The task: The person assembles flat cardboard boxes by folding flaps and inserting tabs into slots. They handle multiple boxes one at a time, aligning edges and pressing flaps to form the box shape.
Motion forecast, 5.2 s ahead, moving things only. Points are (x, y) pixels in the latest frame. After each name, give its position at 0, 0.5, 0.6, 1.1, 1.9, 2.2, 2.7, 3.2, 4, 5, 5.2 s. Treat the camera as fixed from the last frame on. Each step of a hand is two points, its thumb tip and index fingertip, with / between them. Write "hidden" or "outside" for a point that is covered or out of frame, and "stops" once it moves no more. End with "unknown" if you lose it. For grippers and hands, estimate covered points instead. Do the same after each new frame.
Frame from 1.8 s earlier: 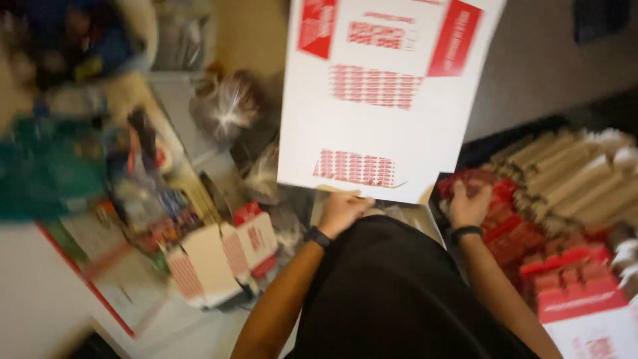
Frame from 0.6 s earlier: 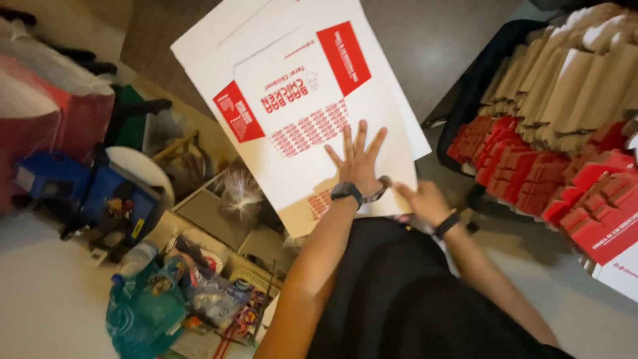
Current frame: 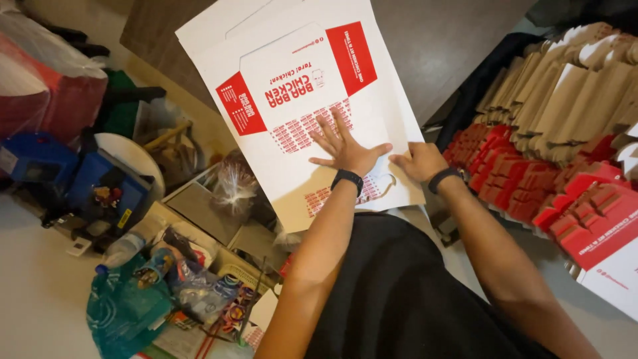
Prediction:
printed die-cut cardboard box blanks: (307, 125) (310, 118) (309, 117) (312, 115) (320, 117) (323, 119) (333, 114) (316, 118) (322, 119) (368, 101) (346, 141)
left hand: (392, 146)/(333, 111) (386, 134)/(334, 111) (383, 132)/(333, 109) (386, 140)/(334, 109) (278, 195)/(268, 194) (293, 185)/(286, 184) (313, 179)/(308, 186) (321, 203)/(315, 216) (315, 216)/(308, 222) (332, 234)/(317, 228) (323, 200)/(317, 189)
right hand: (394, 156)/(405, 157) (390, 141)/(397, 137) (395, 135)/(405, 136) (399, 149)/(406, 142) (415, 170)/(429, 157) (320, 198)/(329, 203) (310, 180)/(324, 177) (311, 226)/(332, 212) (324, 209)/(331, 182) outside (271, 99)/(257, 91)

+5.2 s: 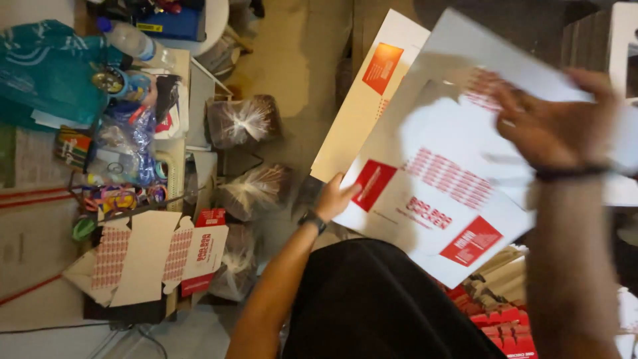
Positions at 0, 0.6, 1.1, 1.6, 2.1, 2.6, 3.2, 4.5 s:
printed die-cut cardboard box blanks: (469, 155) (437, 144) (440, 144) (438, 146) (435, 153) stops
left hand: (359, 183)/(351, 176) (355, 183)/(336, 179) (353, 191)/(339, 192) (364, 168)/(347, 166) (369, 156)/(348, 165) (376, 151)/(361, 153) (372, 150)/(357, 150) (379, 148)/(367, 143)
right hand: (573, 82)/(503, 78) (360, 194)/(369, 206) (361, 192)/(373, 200) (369, 171)/(369, 190) (362, 163)/(366, 178) (366, 164)/(368, 177) stops

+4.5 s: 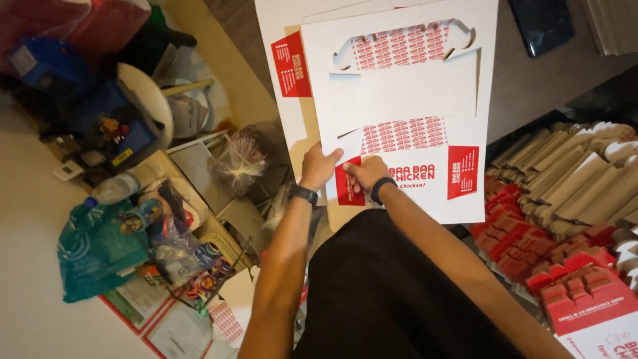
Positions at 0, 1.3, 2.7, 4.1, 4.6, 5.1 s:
printed die-cut cardboard box blanks: (404, 115) (403, 114) (373, 124) (383, 104) (384, 116) (386, 115)
left hand: (341, 150)/(332, 146) (343, 193)/(330, 194) (412, 208)/(427, 146) (424, 170)/(420, 117) (372, 151)/(369, 126) (317, 123)/(302, 122)
right hand: (344, 168)/(349, 183) (345, 202)/(357, 198) (424, 206)/(417, 224) (443, 139)/(445, 160) (432, 157)/(435, 153) (355, 134)/(355, 145)

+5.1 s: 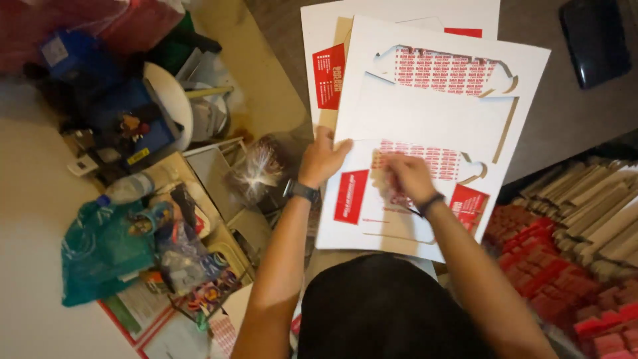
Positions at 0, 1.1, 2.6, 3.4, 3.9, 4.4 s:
printed die-cut cardboard box blanks: (427, 140) (428, 147) (433, 149) (426, 146) (540, 73) (442, 93)
white cardboard offcut frame: hidden hidden hidden hidden (519, 35) (485, 41)
left hand: (354, 143)/(336, 139) (371, 154)/(356, 157) (372, 188)/(357, 183) (347, 130)/(343, 125) (363, 127)/(352, 107) (452, 96)/(419, 77)
right hand: (391, 156)/(389, 167) (373, 161)/(374, 171) (356, 201)/(364, 201) (504, 191)/(518, 139) (618, 167)/outside (619, 84)/(629, 27)

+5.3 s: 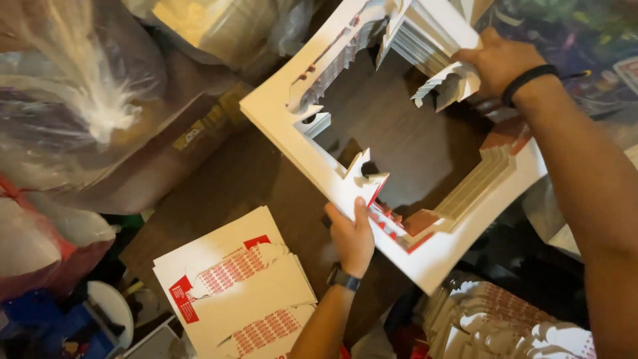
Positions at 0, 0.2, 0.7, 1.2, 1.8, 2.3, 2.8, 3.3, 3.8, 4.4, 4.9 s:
printed die-cut cardboard box blanks: (254, 304) (254, 304) (254, 304) (254, 304) (257, 300) (274, 300) outside outside hidden hidden hidden
white cardboard offcut frame: (404, 135) (405, 131) (412, 134) (423, 153) stops
stack of printed cardboard sheets: (204, 274) (204, 274) (204, 274) (204, 274) (204, 274) (204, 274) (204, 274) (204, 274) (204, 274) (246, 299) (239, 297)
left hand: (357, 203)/(346, 211) (350, 207)/(333, 203) (379, 200)/(358, 171) (327, 248)/(297, 225) outside (252, 355)/(247, 351) outside outside outside outside outside
right hand: (471, 97)/(453, 60) (461, 101)/(442, 68) (474, 105)/(446, 69) (444, 116)/(417, 66) (320, 181)/(319, 143) (335, 312)/(356, 310) outside/(335, 353) outside unknown

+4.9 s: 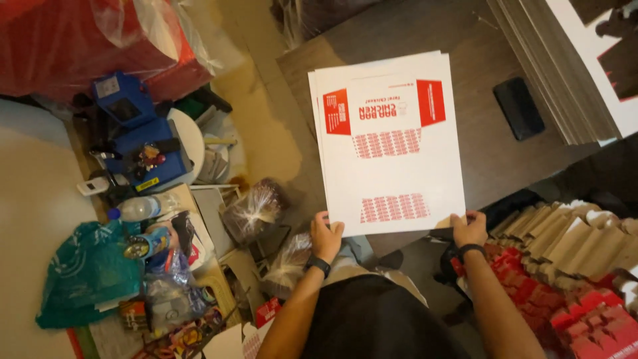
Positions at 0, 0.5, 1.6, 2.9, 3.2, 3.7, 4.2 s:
stack of printed cardboard sheets: (387, 145) (390, 144) (395, 150) (392, 150) (391, 155) (380, 158) (380, 158)
left hand: (341, 223)/(326, 212) (352, 238)/(331, 214) (349, 233)/(334, 223) (341, 243)/(331, 227) (348, 249)/(333, 234) (366, 235)/(353, 238) (364, 232)/(352, 242)
right hand: (453, 213)/(467, 210) (448, 223)/(469, 205) (470, 222)/(482, 217) (456, 228)/(466, 202) (460, 234)/(471, 207) (451, 233)/(456, 219) (373, 234)/(356, 186)

